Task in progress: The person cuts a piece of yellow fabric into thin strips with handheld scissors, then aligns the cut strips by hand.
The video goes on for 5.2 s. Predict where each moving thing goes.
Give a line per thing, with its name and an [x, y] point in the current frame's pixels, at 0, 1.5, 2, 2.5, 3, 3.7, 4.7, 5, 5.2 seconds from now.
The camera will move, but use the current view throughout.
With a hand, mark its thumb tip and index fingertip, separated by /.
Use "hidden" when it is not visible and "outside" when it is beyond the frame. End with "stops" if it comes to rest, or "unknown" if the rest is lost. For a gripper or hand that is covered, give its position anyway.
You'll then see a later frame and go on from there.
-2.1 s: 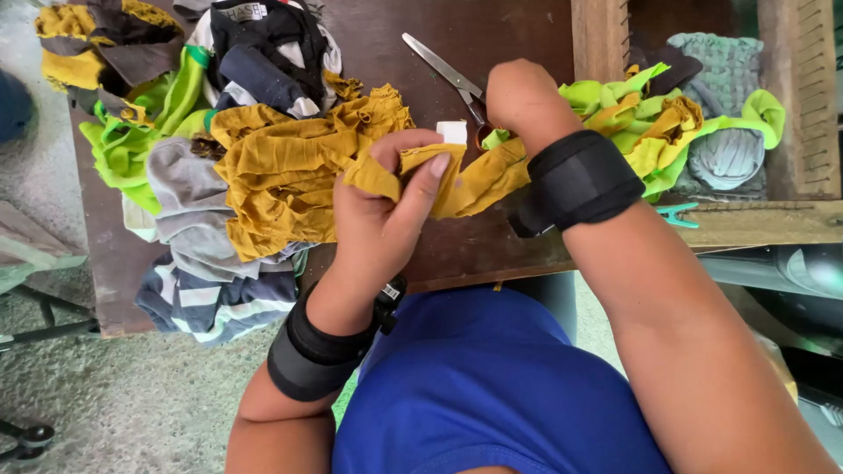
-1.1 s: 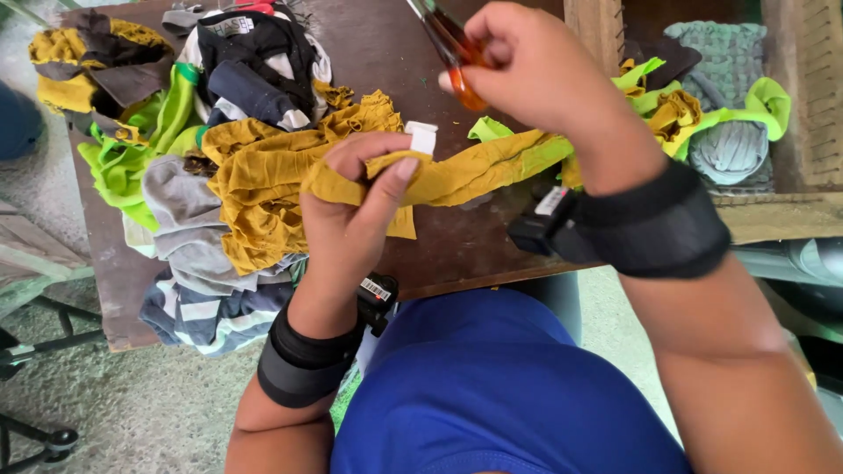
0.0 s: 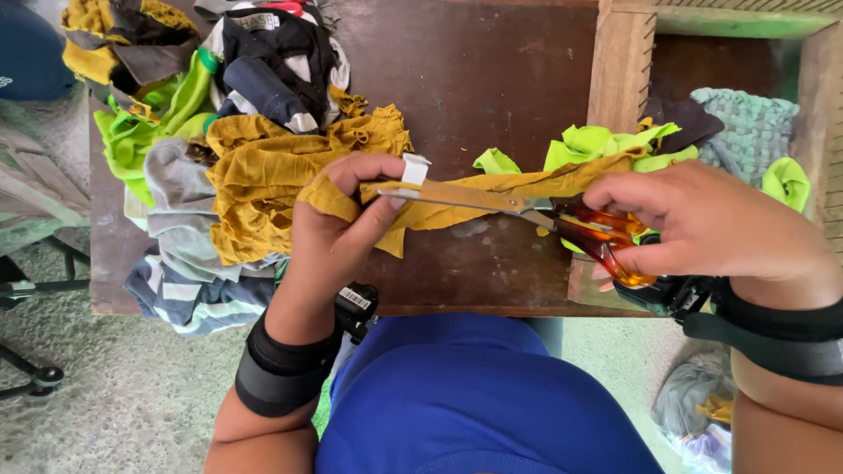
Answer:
scissors with amber handles: [522, 207] [531, 231] [544, 233] [546, 229] [540, 236] [545, 238] [541, 129] [529, 79] [491, 55]
long mustard yellow fabric strip: [445, 205] [465, 199] [486, 195] [490, 199] [481, 201] [477, 203] [466, 202] [481, 202] [487, 203]
small white fabric tag: [415, 170] [432, 211] [454, 215] [465, 215] [455, 218] [458, 222] [429, 108] stops
left hand: [400, 195]/[399, 172] [411, 240]/[427, 218] [447, 253]/[446, 226] [454, 252]/[457, 226] [451, 256]/[454, 229] [440, 261]/[462, 231] [436, 209]/[403, 195] [425, 226]/[441, 202] [442, 215]/[474, 178]
right hand: [609, 262]/[590, 204] [619, 264]/[585, 220] [664, 262]/[621, 209] [657, 247]/[618, 206] [643, 264]/[608, 223] [661, 268]/[627, 220] [619, 209]/[600, 174] [576, 143]/[578, 123] [522, 99]/[537, 88]

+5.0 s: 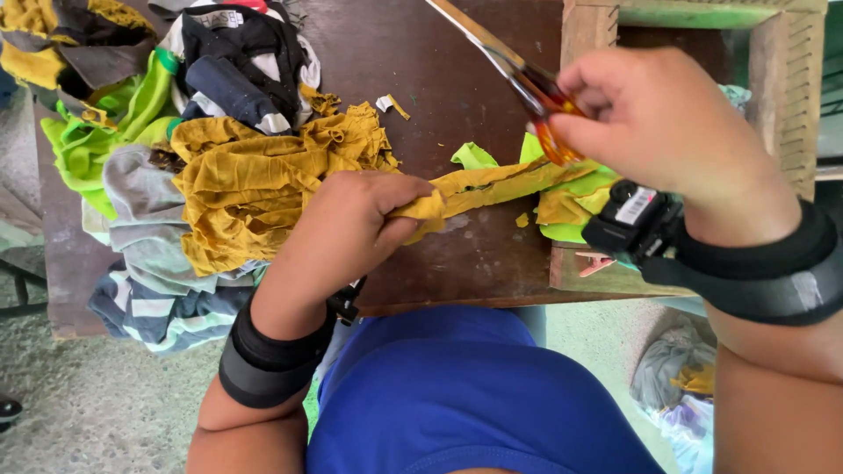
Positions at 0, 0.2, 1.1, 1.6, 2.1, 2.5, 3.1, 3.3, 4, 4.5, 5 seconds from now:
scissors with amber handles: [508, 63] [469, 41] [430, 100] stops
long mustard yellow fabric strip: [468, 190] [474, 190] [440, 176] [461, 185] [455, 182] [460, 116] [461, 130] [469, 107] [438, 165] [441, 167] [445, 170]
left hand: [413, 217]/[428, 192] [429, 205]/[460, 166] [423, 159]/[434, 143] [430, 195]/[431, 181] [445, 166]/[433, 148] [384, 136]/[401, 106] [438, 167]/[435, 152] [423, 148]/[422, 143] [435, 178]/[441, 138] [435, 179]/[440, 151] [430, 185]/[438, 158]
right hand: [558, 126]/[558, 106] [502, 84]/[516, 74] [460, 179]/[440, 152] [485, 163]/[486, 153] [443, 154]/[446, 145] [468, 124]/[455, 130] [469, 133]/[465, 133] [473, 114]/[463, 122] [454, 162]/[435, 156] [444, 185]/[468, 146] [455, 175]/[471, 160]

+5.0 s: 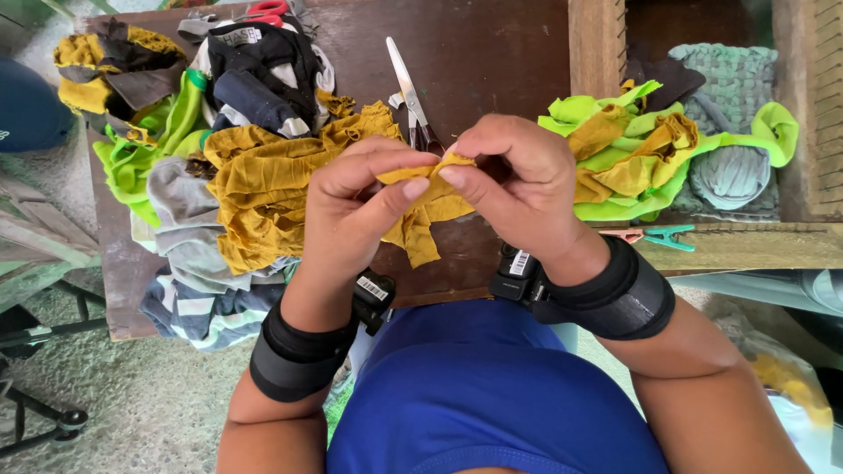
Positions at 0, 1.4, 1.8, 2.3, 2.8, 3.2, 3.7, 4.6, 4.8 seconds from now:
long mustard yellow fabric strip: [435, 174] [424, 156] [427, 157] [440, 171] [437, 163] [453, 179] [453, 173] [449, 171] [458, 172]
left hand: [422, 188]/[427, 162] [408, 167]/[396, 159] [411, 151]/[395, 150] [431, 199]/[426, 188] [453, 206]/[455, 188] [454, 191]/[457, 152] [433, 191]/[439, 171] [438, 180]/[433, 157] [435, 177]/[438, 152]
right hand: [444, 177]/[458, 162] [423, 191]/[436, 158] [435, 178]/[449, 163] [451, 191]/[460, 179] [446, 180]/[440, 167] [447, 196]/[450, 176] [452, 182]/[462, 175] [448, 170]/[449, 156] [456, 173]/[460, 161]

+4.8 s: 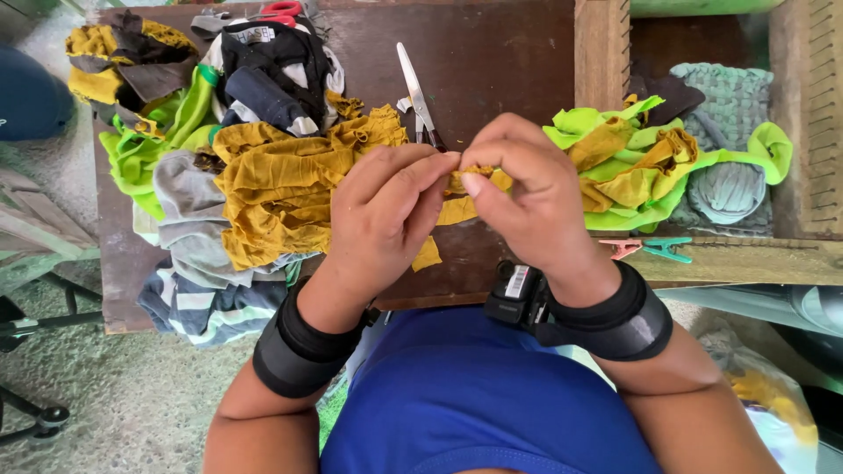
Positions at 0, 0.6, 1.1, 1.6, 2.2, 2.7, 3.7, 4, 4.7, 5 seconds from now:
long mustard yellow fabric strip: [468, 175] [444, 171] [434, 193] [440, 192] [444, 214] [442, 211] [434, 224] [428, 239] [358, 180] [379, 201]
left hand: [444, 179]/[449, 155] [438, 175]/[430, 161] [420, 172]/[414, 165] [386, 178]/[380, 152] [421, 215]/[403, 205] [415, 206]/[394, 196] [415, 238]/[387, 218] [391, 264]/[364, 251] [298, 171]/[299, 173] [345, 197]/[345, 205]
right hand: [465, 176]/[470, 165] [462, 180]/[448, 167] [459, 210]/[467, 220] [452, 200]/[465, 167] [457, 221]/[440, 179] [462, 195]/[471, 185] [454, 255]/[472, 222] [477, 242]/[482, 226] [439, 139]/[441, 135] [437, 150]/[438, 145]

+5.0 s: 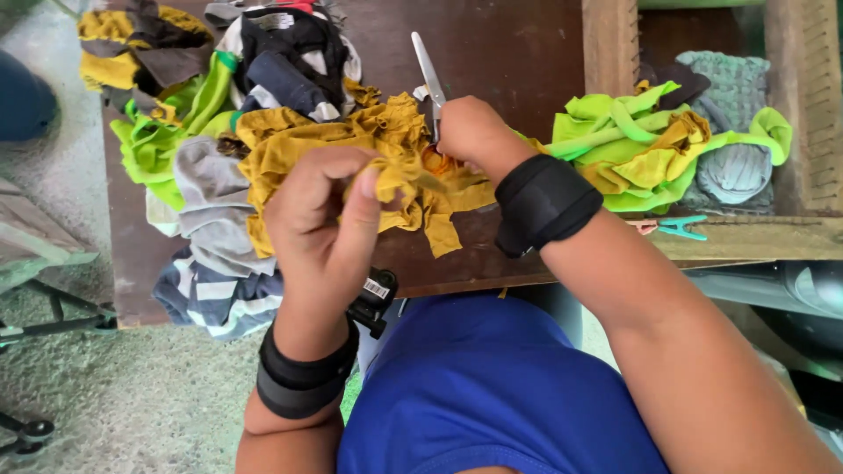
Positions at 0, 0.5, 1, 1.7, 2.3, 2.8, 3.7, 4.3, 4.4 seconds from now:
scissors with amber handles: [437, 100] [437, 108] [423, 79] [419, 166] [432, 158] [439, 165] [462, 135] [441, 165] [443, 164]
long mustard yellow fabric strip: [408, 179] [399, 168] [436, 183] [393, 188] [397, 193] [393, 194] [375, 192] [345, 165] [354, 163]
left hand: [375, 174]/[374, 183] [372, 182]/[367, 187] [399, 181]/[402, 179] [356, 169]/[332, 152] [360, 173]/[344, 156] [359, 169]/[341, 160] [350, 170]/[305, 123] [310, 159]/[291, 153] [320, 158]/[301, 150]
right hand: [444, 139]/[445, 134] [460, 135]/[471, 131] [483, 128]/[457, 77] [514, 245]/[482, 153] [503, 243]/[480, 158] [519, 226]/[474, 174] [512, 225]/[484, 158] [494, 260]/[467, 174] [490, 256]/[466, 171]

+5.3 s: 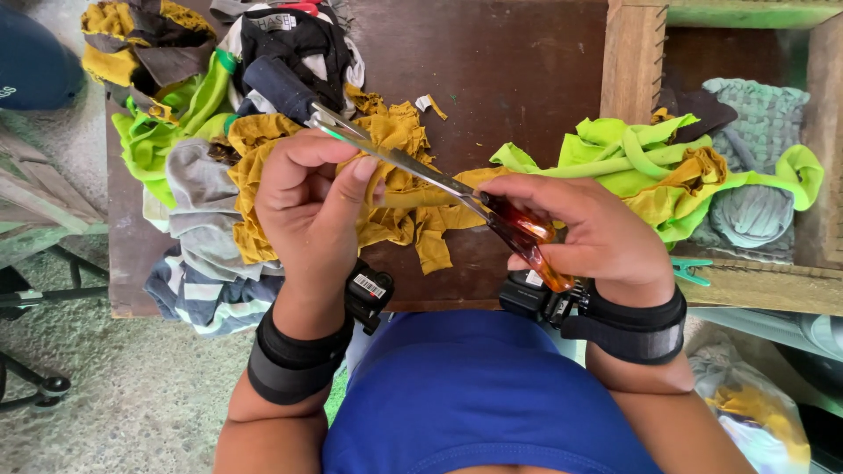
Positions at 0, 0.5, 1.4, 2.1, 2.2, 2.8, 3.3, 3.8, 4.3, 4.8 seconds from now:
scissors with amber handles: [454, 188] [446, 178] [459, 113] [366, 124] [382, 133] [447, 174] [265, 104] [366, 140] [328, 151] [349, 144]
long mustard yellow fabric strip: [402, 198] [407, 196] [467, 195] [474, 179] [473, 182] [495, 191] [514, 112] [476, 155] [493, 180] [486, 188]
left hand: [364, 163]/[344, 154] [376, 173]/[358, 166] [457, 207]/[460, 198] [398, 160]/[427, 158] [416, 175]/[443, 165] [454, 225]/[480, 227] [300, 141]/[326, 138] [389, 198]/[406, 207] [341, 191]/[365, 180] [365, 196]/[389, 208]
right hand: [525, 252]/[485, 189] [515, 242]/[473, 178] [497, 169]/[498, 148] [494, 151]/[476, 110] [472, 175]/[457, 111] [500, 202]/[496, 181] [685, 122]/[701, 107] [524, 156]/[526, 131] [595, 125]/[616, 120] [555, 200]/[550, 175]

